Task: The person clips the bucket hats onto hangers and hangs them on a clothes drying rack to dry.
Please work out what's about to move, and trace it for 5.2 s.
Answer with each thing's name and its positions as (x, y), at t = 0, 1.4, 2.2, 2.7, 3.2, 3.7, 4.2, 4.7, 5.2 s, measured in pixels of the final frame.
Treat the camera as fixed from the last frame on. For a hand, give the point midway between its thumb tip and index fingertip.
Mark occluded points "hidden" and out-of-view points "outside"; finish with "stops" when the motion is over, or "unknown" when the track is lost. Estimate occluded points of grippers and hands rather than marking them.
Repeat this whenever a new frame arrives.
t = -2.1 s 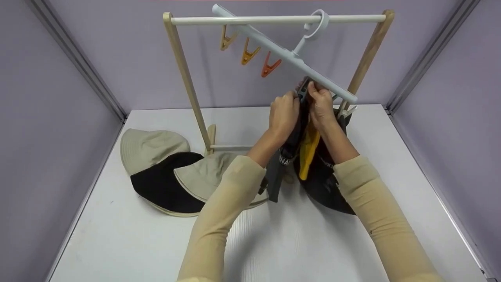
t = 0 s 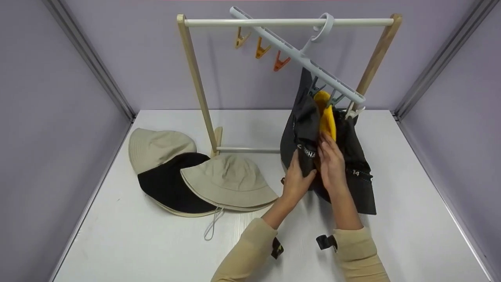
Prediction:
beige bucket hat with drawstring: (229, 183) (230, 181) (229, 184) (227, 184) (231, 178) (240, 169) (249, 164) (255, 155) (268, 148)
left hand: (304, 159) (190, 190) (198, 193) (206, 193) (210, 189) (218, 177) (227, 169) (233, 160) (243, 144)
right hand: (323, 137) (270, 184) (260, 190) (255, 193) (258, 186) (266, 187) (269, 179) (270, 170) (273, 160)

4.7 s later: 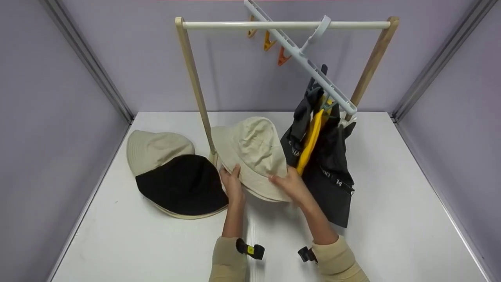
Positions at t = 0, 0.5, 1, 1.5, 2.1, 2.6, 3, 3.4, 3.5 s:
beige bucket hat with drawstring: (254, 157) (266, 149) (268, 151) (265, 147) (266, 145) (263, 144) (262, 144) stops
left hand: (232, 162) (241, 146) (272, 128) (261, 122) (262, 125) (257, 126) (254, 124) stops
right hand: (268, 172) (271, 162) (271, 162) (267, 164) (266, 163) (261, 161) (261, 152) (276, 84) (278, 76)

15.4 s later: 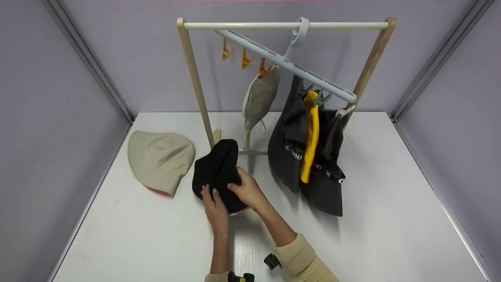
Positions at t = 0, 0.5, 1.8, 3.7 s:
black bucket hat with tan lining: (218, 174) (228, 168) (229, 154) hidden
left hand: (210, 186) (218, 179) (224, 154) unknown

